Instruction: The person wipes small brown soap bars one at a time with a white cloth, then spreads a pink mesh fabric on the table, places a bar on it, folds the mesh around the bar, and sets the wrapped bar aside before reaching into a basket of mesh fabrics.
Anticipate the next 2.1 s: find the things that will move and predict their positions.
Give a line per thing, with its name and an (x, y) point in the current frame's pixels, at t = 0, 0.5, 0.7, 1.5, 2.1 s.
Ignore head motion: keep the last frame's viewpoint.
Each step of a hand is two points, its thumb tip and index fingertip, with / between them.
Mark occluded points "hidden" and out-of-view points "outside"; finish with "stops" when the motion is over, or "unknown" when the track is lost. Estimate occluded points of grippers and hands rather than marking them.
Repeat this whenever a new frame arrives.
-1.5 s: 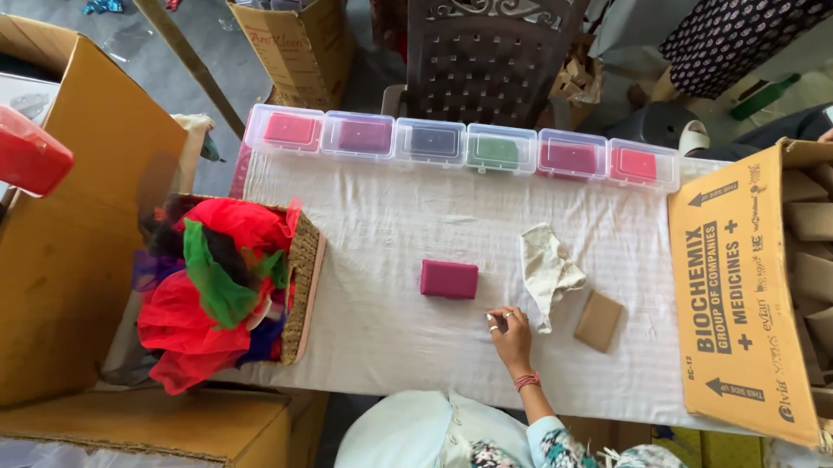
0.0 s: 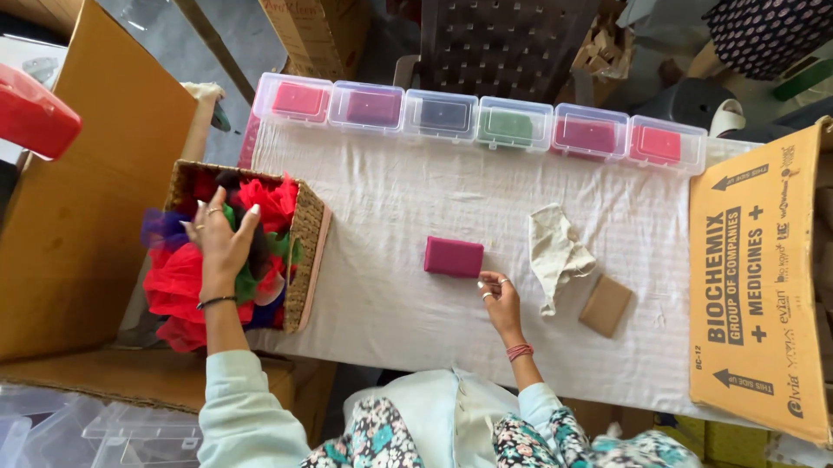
green mesh fabric: (247, 260) (236, 260) (231, 243) (260, 243) (260, 243)
left hand: (257, 213)/(217, 190) (278, 296)/(258, 279) (275, 283)/(250, 267) (244, 239)/(249, 231) (216, 233)/(224, 228)
right hand: (480, 286)/(482, 275) (491, 286)/(492, 275) (461, 283)/(459, 273) (287, 295)/(274, 287) (295, 297)/(291, 284)

